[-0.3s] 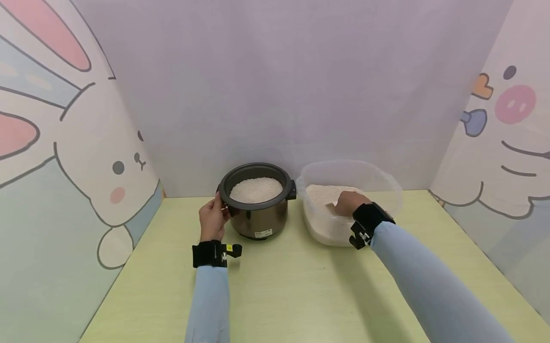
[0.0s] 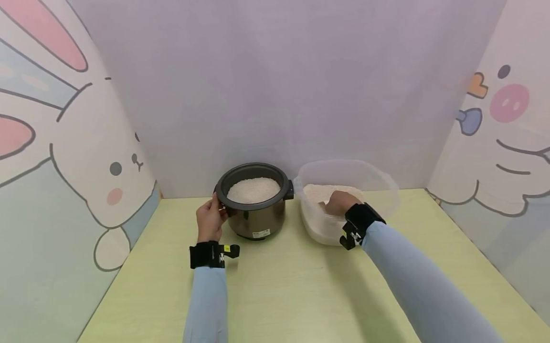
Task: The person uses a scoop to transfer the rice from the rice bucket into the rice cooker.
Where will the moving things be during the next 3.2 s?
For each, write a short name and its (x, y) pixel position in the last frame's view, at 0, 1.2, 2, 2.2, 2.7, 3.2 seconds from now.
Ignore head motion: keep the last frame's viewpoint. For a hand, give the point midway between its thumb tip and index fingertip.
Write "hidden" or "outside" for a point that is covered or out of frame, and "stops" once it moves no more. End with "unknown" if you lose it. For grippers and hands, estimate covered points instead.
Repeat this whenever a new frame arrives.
white plastic rice scoop: (323, 205) (317, 196) (323, 190) (327, 184) (332, 172) hidden
right hand: (333, 208) (328, 203) (333, 195) (337, 190) (338, 178) unknown

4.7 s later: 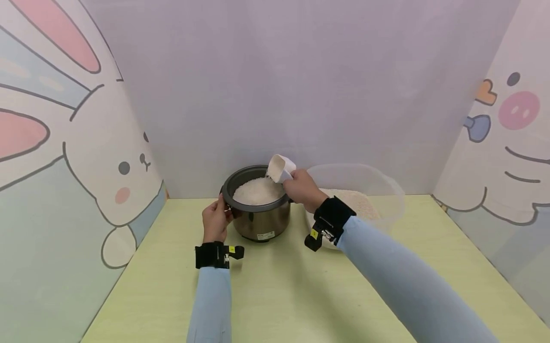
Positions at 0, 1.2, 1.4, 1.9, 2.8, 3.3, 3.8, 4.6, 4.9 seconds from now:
white plastic rice scoop: (281, 170) (276, 175) (280, 171) (279, 173) (339, 170) (350, 185) (338, 197) (327, 206) (325, 206)
right hand: (288, 186) (289, 187) (294, 185) (297, 186) (346, 186) (355, 201) (348, 209) (336, 212) (333, 211)

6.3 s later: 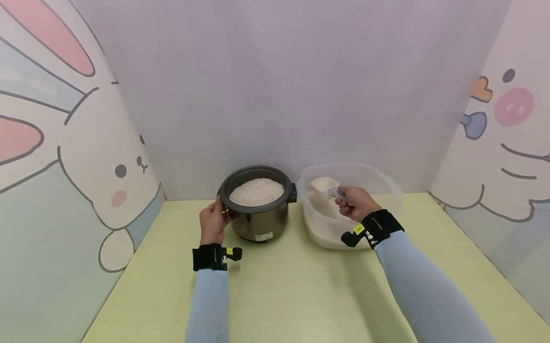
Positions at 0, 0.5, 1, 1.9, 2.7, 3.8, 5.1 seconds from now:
white plastic rice scoop: (326, 187) (331, 172) (305, 164) (277, 177) (268, 172) (267, 171) (301, 187)
right hand: (340, 189) (343, 178) (317, 176) (289, 189) (281, 185) (286, 189) (308, 204)

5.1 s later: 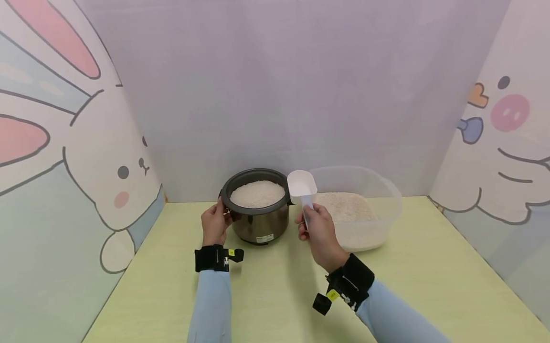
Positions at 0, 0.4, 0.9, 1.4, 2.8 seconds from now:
white plastic rice scoop: (302, 189) (300, 210) (295, 235) (299, 235) hidden
right hand: (309, 205) (300, 232) (293, 248) (295, 249) unknown

